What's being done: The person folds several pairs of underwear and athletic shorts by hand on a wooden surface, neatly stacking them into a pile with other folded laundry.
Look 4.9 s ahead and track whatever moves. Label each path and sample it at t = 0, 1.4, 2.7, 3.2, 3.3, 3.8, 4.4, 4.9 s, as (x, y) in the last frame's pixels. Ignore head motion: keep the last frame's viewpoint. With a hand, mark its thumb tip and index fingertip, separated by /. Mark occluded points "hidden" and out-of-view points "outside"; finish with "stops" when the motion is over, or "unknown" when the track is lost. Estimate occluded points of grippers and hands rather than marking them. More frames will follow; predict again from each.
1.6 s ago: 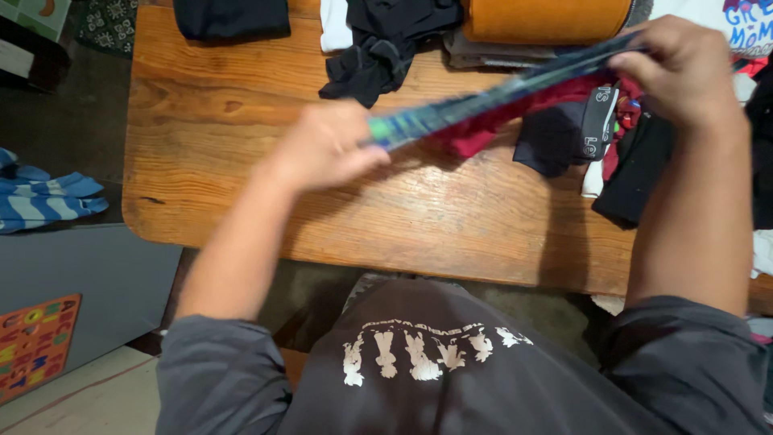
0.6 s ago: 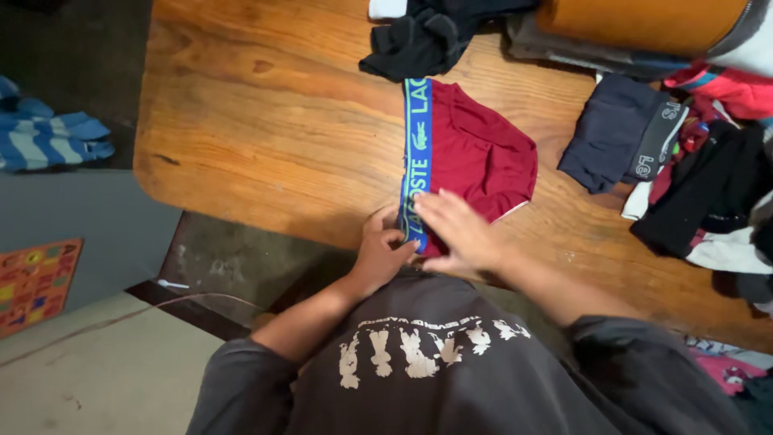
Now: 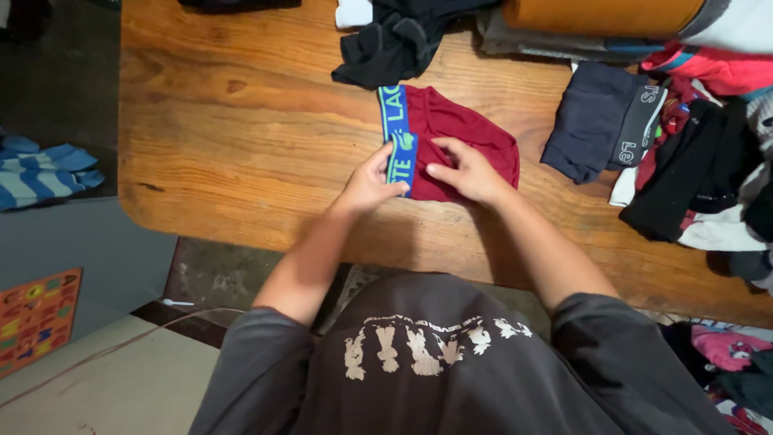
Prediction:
red briefs with blue waistband: (449, 139) (448, 170) (465, 174) (471, 174) (463, 173) (433, 165) (505, 105) (538, 87)
left hand: (406, 188)/(401, 144) (411, 202)/(416, 188) (439, 190)/(432, 147) (469, 210)/(468, 165) (450, 192)/(448, 162) (413, 181)/(399, 165) (421, 141)/(418, 120) (451, 21)/outside
right hand: (428, 173)/(427, 146) (412, 117)/(407, 99) (519, 171)/(533, 171) (519, 166)/(528, 166) (484, 168)/(493, 166) (422, 171)/(415, 158) (481, 146)/(489, 107) (524, 119)/(535, 82)

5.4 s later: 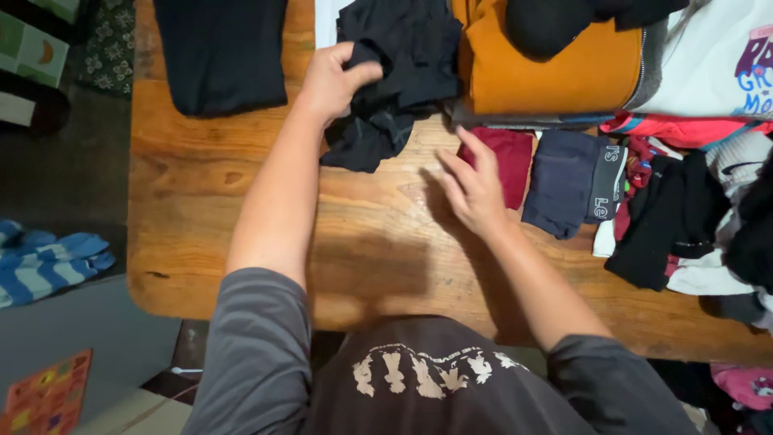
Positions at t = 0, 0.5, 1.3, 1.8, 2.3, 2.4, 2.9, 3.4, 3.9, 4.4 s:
plain black boxer briefs: (405, 54) (386, 80) (385, 165) (385, 180) (412, 158) (405, 163) (367, 249) (371, 247) (374, 241) (371, 220)
left hand: (381, 77)/(372, 65) (375, 83)/(372, 45) (257, 158)/(277, 157) (258, 158)/(247, 166) (241, 84)/(246, 133) (246, 89)/(268, 124) (296, 210)/(294, 200) (358, 292)/(343, 252) (355, 339)/(364, 306) (341, 273)/(337, 266)
right hand: (445, 175)/(442, 151) (389, 138)/(397, 118) (518, 142)/(500, 138) (507, 145)/(522, 134) (537, 173)/(583, 182) (512, 231)/(546, 234) (352, 360)/(344, 349) (422, 266)/(406, 239) (436, 331)/(419, 316) (419, 236)/(417, 233)

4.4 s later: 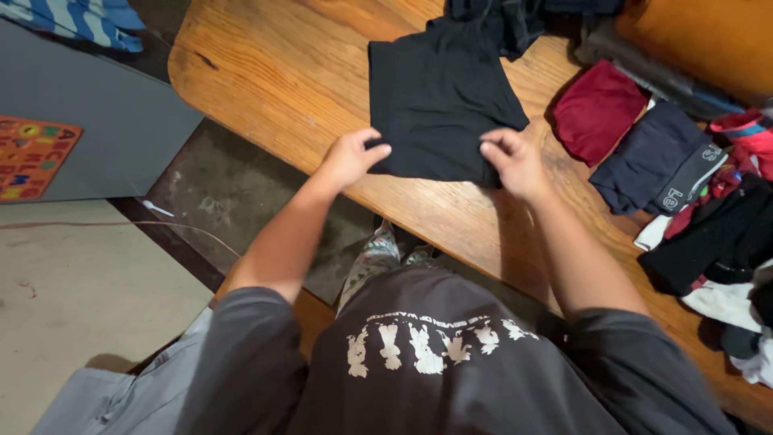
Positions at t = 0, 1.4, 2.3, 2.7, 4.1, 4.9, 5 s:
plain black boxer briefs: (441, 115) (447, 81) (447, 134) (488, 131) (699, 123) (771, 77) (763, 79)
left hand: (387, 156)/(384, 148) (385, 96)/(389, 90) (391, 148)/(369, 127) (435, 146)/(418, 138) (555, 123)/(540, 88) (589, 100)/(598, 72) (591, 67)/(618, 30)
right hand: (481, 151)/(480, 147) (505, 98)/(502, 85) (417, 152)/(444, 104) (426, 180)/(457, 125) (601, 147)/(616, 125) (593, 134)/(621, 97) (590, 135)/(618, 98)

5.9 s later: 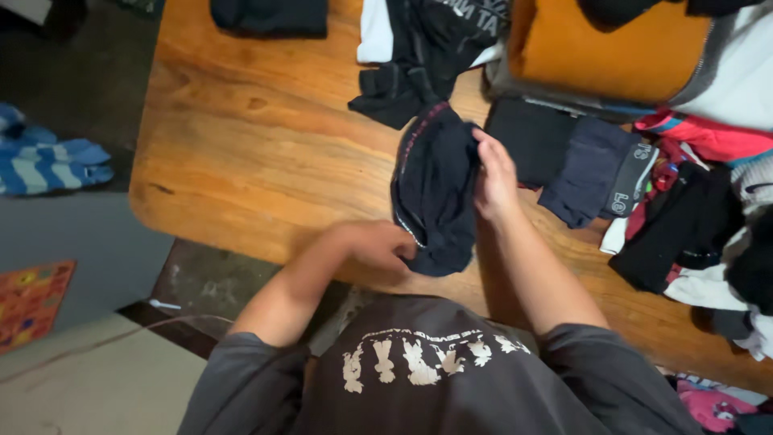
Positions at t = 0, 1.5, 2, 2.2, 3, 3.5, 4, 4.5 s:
navy boxer briefs with white-striped waistband: (437, 187) (422, 196) (402, 151) (451, 204) (401, 71) (419, 127) (400, 167) (416, 146)
left hand: (404, 267)/(408, 255) (432, 182)/(434, 180) (320, 163)/(363, 144) (368, 271)/(379, 257) (337, 168)/(316, 153) (308, 135)/(296, 130) (361, 180)/(363, 156) (326, 189)/(336, 179)
right hand: (487, 142)/(471, 129) (445, 194)/(436, 178) (505, 147)/(499, 137) (496, 120)/(498, 113) (500, 122)/(505, 115) (506, 106)/(524, 80) (443, 156)/(446, 131) (422, 75)/(423, 65)

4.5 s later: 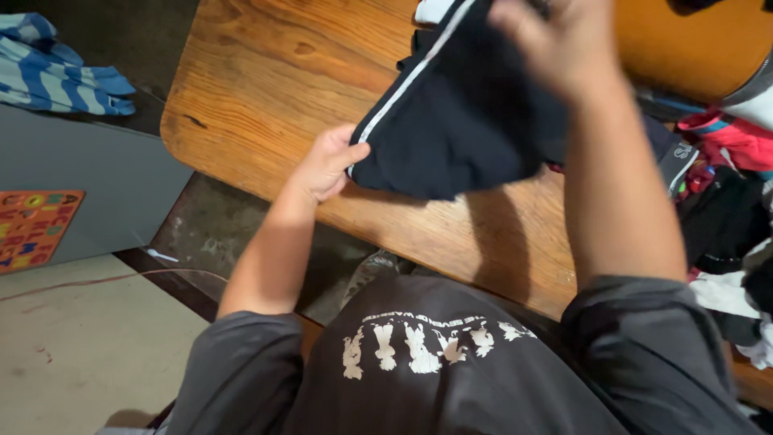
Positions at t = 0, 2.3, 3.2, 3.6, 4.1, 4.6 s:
navy boxer briefs with white-striped waistband: (459, 121) (457, 45) (416, 153) (416, 152) (417, 147) (352, 66)
left hand: (369, 149)/(379, 141) (342, 112)/(345, 90) (375, 198)/(359, 183) (378, 214)/(368, 170) (376, 210)/(377, 182) (296, 63)/(299, 71)

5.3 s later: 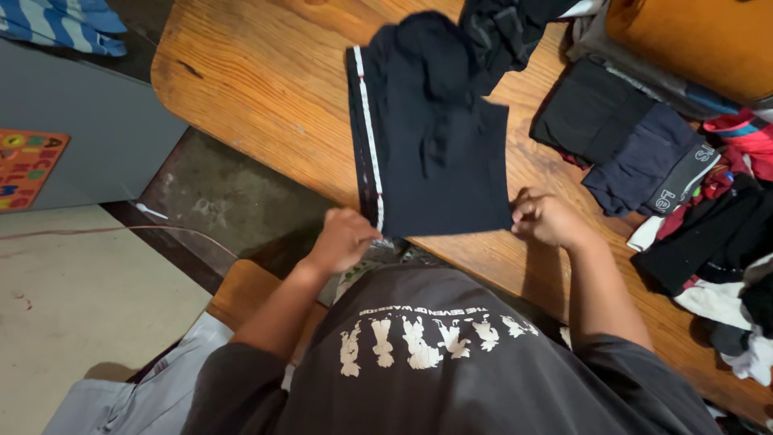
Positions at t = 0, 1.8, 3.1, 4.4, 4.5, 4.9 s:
navy boxer briefs with white-striped waistband: (429, 139) (430, 142) (417, 124) (417, 114) stops
black and white athletic garment: (510, 29) outside outside stops
left hand: (370, 239)/(377, 235) (358, 86)/(349, 90) (335, 49)/(340, 49) (343, 63)/(325, 34) (347, 66)/(325, 32) (344, 76)/(326, 45)
right hand: (514, 226)/(517, 219) outside (461, 79)/(444, 70) (378, 232)/(376, 228) (369, 233)/(366, 226) (358, 194)/(351, 187)

